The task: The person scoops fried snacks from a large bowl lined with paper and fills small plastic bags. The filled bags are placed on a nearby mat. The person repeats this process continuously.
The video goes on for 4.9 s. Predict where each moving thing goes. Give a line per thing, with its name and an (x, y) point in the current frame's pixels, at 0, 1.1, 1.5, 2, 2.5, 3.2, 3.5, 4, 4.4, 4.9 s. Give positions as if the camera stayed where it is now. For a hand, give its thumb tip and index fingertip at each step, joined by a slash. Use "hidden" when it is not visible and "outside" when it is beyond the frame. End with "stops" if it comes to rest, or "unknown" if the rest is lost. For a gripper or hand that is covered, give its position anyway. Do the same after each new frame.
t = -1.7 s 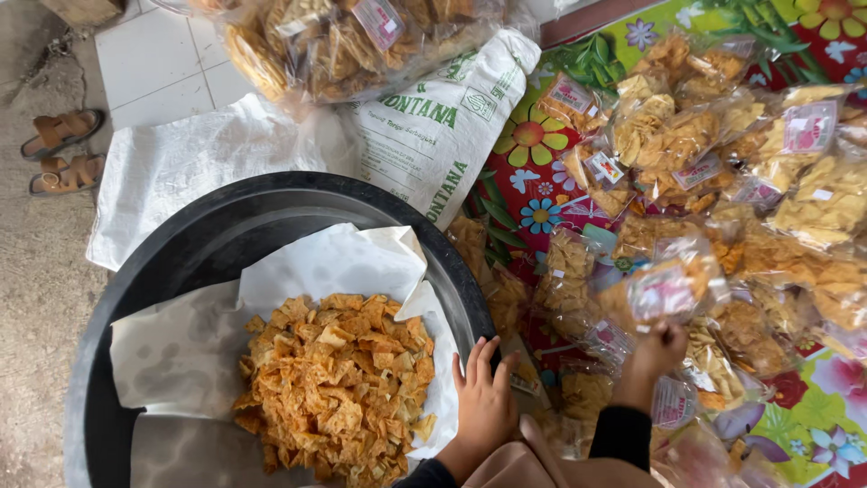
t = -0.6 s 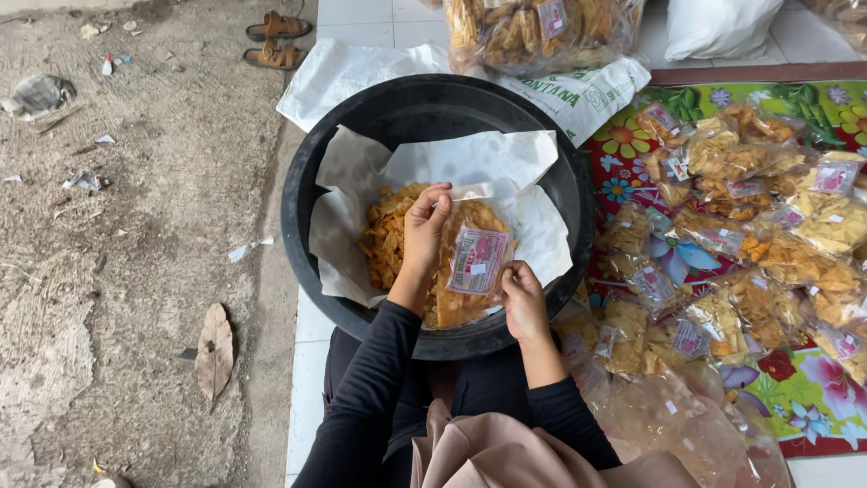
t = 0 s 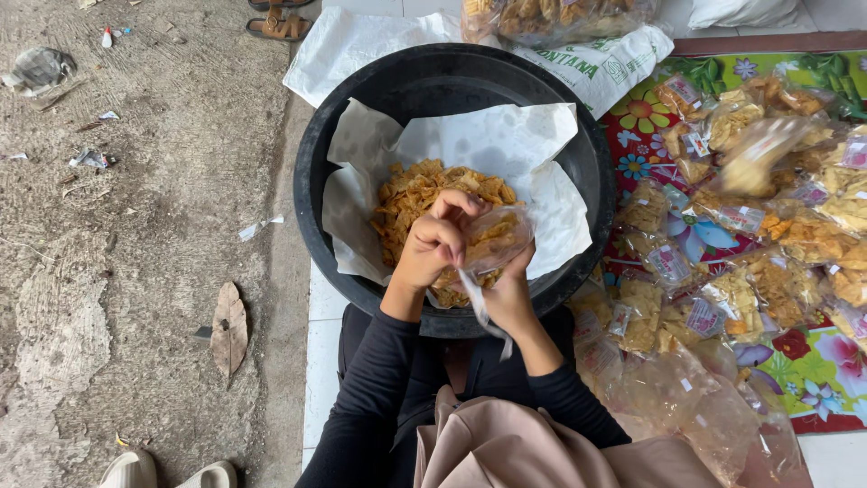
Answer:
clear snack bag with pink label: (490, 241) (520, 227) (538, 221) (561, 265) (603, 343) (502, 222) (515, 213) (522, 215) (519, 209) (500, 180)
small pink paper label: hidden hidden hidden hidden hidden (496, 213) (507, 207) (511, 209) (508, 204) (490, 188)
left hand: (447, 254)/(454, 263) (392, 246)/(450, 266) (533, 281)/(524, 262) (512, 309)/(519, 301) (508, 431)/(502, 465) (439, 202)/(437, 199) (455, 208)/(445, 205) (476, 220)/(460, 210) (479, 212)/(477, 210) (485, 213)/(484, 211)
right hand: (453, 278)/(511, 220) (467, 267)/(572, 228) (478, 261)/(527, 231) (492, 273)/(601, 256) (514, 276)/(616, 252) (562, 245)/(548, 226) (546, 238)/(546, 219) (551, 232)/(558, 215) (571, 208)/(562, 211) (527, 146)/(529, 149)

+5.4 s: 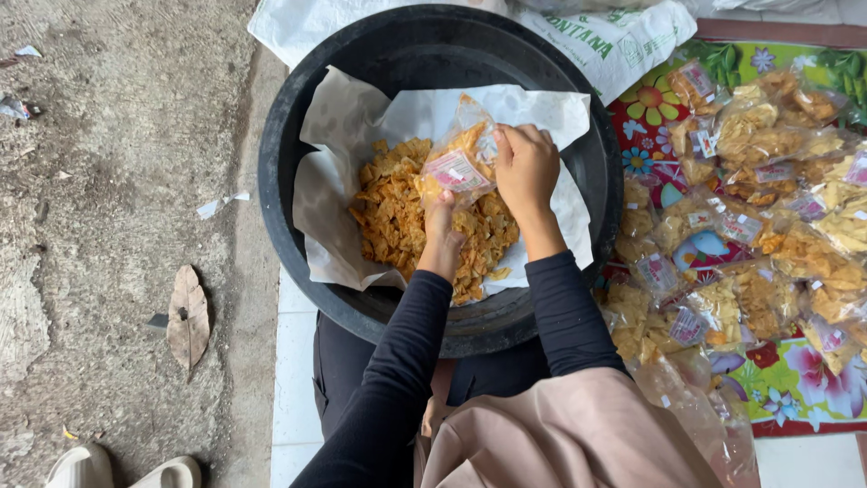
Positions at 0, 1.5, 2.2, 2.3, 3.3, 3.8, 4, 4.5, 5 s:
clear snack bag with pink label: (463, 160) (472, 133) (511, 126) (509, 136) outside hidden hidden hidden hidden
clear bag of orange chips: hidden hidden hidden hidden (709, 269) (709, 269) (706, 265) (731, 271) (660, 241)
small pink paper label: (457, 174) (448, 153) (387, 170) (383, 172) (706, 431) stops
left hand: (453, 184)/(453, 174) (436, 182)/(427, 176) (376, 185)/(375, 191) (370, 188)/(368, 194) (626, 387)/(644, 353) (592, 278)/(608, 256) (594, 286)/(593, 272) (611, 283)/(612, 261) (641, 249)/(618, 192)
right hand: (498, 131)/(500, 124) (518, 112)/(517, 104) (563, 111)/(561, 104) (561, 116)/(561, 109) outside (680, 277)/(720, 302) (666, 263)/(706, 284) (690, 266)/(732, 299) (582, 258)/(674, 271)

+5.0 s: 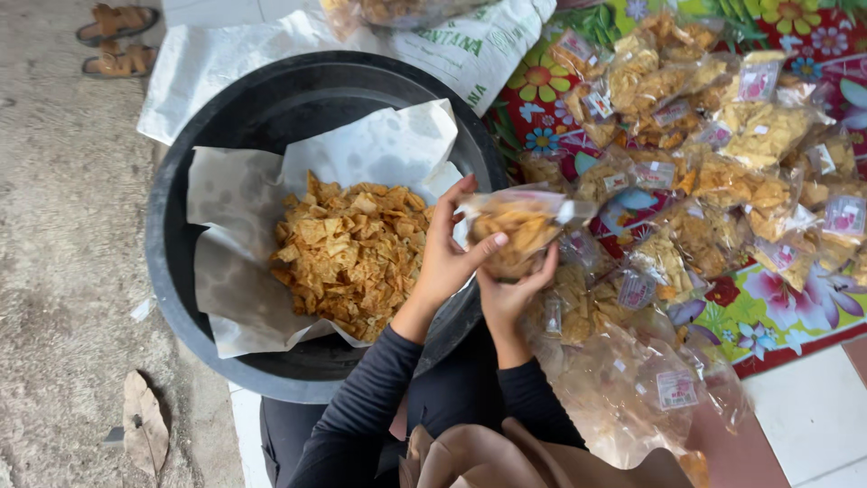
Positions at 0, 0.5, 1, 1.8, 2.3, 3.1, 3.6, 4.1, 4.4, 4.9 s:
clear bag of orange chips: (515, 228) (399, 362) (389, 390) (410, 425) (584, 296) (464, 383) (474, 476) (380, 284) (361, 244) (347, 206)
pink paper label with green lettering: hidden (425, 347) (419, 388) outside (378, 238) hidden hidden hidden hidden hidden
left hand: (500, 241)/(467, 192) (325, 423)/(323, 393) (333, 466)/(329, 444) outside (340, 274)/(344, 260) outside/(374, 334) outside (290, 238)/(332, 216) (293, 243)/(325, 224) (299, 216)/(323, 214)
right hand: (479, 257)/(559, 247) (399, 316)/(474, 303) (402, 326)/(484, 318) (417, 341)/(512, 348) (538, 290)/(645, 319) (487, 364)/(576, 359) (445, 473)/(539, 447) (389, 299)/(411, 254) (387, 274)/(381, 234) (333, 177)/(337, 179)

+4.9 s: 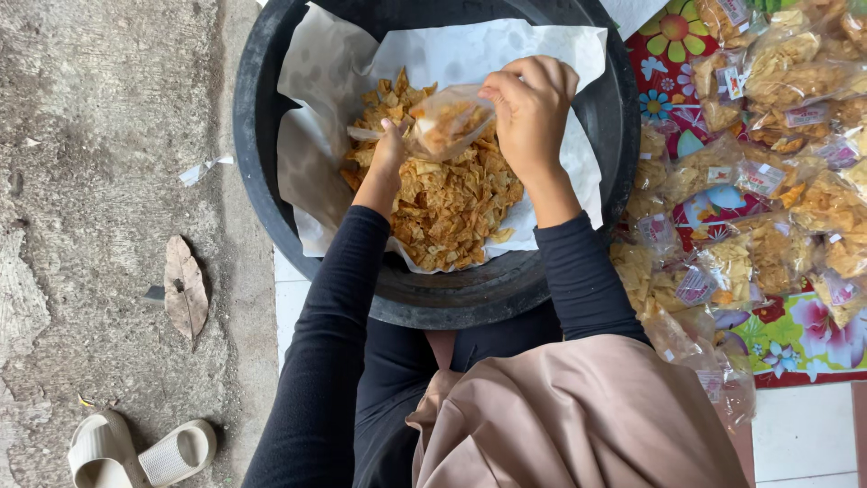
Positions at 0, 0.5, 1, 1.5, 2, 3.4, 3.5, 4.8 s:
clear bag of orange chips: (450, 122) (454, 124) (568, 141) (622, 428) hidden hidden hidden hidden
small clear bag of orange chips: hidden hidden hidden (686, 156) (702, 139) (712, 229) (690, 271) (456, 215)
left hand: (387, 117)/(406, 121) (390, 111)/(409, 115) (440, 111)/(447, 107) (593, 238)/(585, 190) (585, 251)/(599, 208) (685, 235)/(696, 199) (669, 264)/(659, 247) (397, 151)/(401, 154)
right hand: (484, 88)/(487, 93) (504, 71)/(502, 78) (646, 148)/(647, 149) (738, 480)/(744, 486) (693, 155)/(704, 174) (601, 222)/(697, 248) (581, 235)/(687, 267) (496, 219)/(484, 204)

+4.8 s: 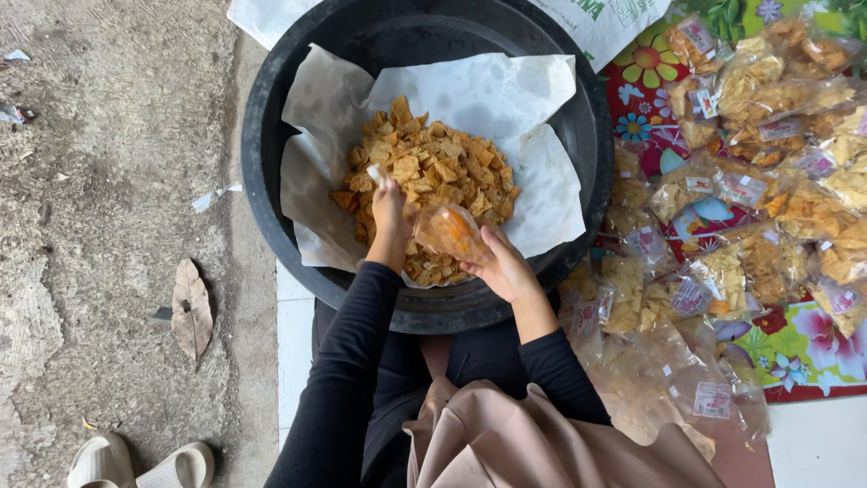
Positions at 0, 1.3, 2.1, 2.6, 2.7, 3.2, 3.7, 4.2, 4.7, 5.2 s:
small clear bag of orange chips: (447, 230) (446, 160) (467, 137) (606, 190) (658, 253) (638, 478) (624, 464) hidden hidden hidden
clear bag of golden chips: (772, 264) (772, 264) (772, 264) (772, 264) (772, 264) (772, 264) (772, 264) (772, 264) (769, 258) (770, 231)
left hand: (392, 175)/(396, 177) (380, 179)/(387, 179) (394, 161)/(401, 159) (444, 172)/(451, 167) (463, 180)/(469, 177) (560, 226)/(556, 204) (590, 234)/(604, 195) (586, 240)/(594, 210) (581, 242)/(590, 218) (601, 236)/(612, 207)
right hand: (483, 231)/(473, 219) (473, 128)/(474, 128) (509, 99)/(502, 92) (652, 225)/(647, 226) (674, 283)/(672, 286) outside (797, 450)/(799, 453) (788, 302)/(807, 311) (746, 250)/(765, 244) (788, 263)/(787, 266)

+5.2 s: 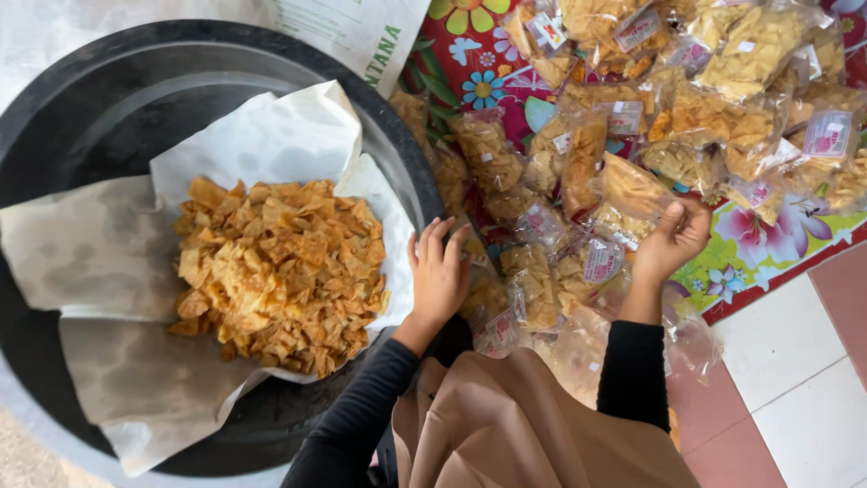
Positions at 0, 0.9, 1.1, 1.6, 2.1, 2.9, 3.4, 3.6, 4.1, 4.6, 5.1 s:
clear bag of golden chips: (637, 190) (232, 312) (198, 397) outside outside outside (272, 267) (240, 257) (180, 310) (181, 255) (168, 258)
left hand: (467, 258)/(462, 225) (118, 354)/(132, 303) outside/(77, 425) outside outside outside (234, 273)/(254, 255) (258, 267)/(267, 256) (184, 256)/(178, 234) (91, 270)/(113, 261) (76, 272)/(95, 254)
right hand: (674, 201)/(674, 204) (334, 301)/(324, 278) (305, 355)/(286, 317) (346, 342)/(270, 340) (375, 340)/(309, 350) (313, 446)/(245, 411) (288, 241)/(295, 234) (194, 274)/(191, 273) (146, 276)/(139, 268) (301, 229)/(298, 220) (281, 228)/(282, 226)

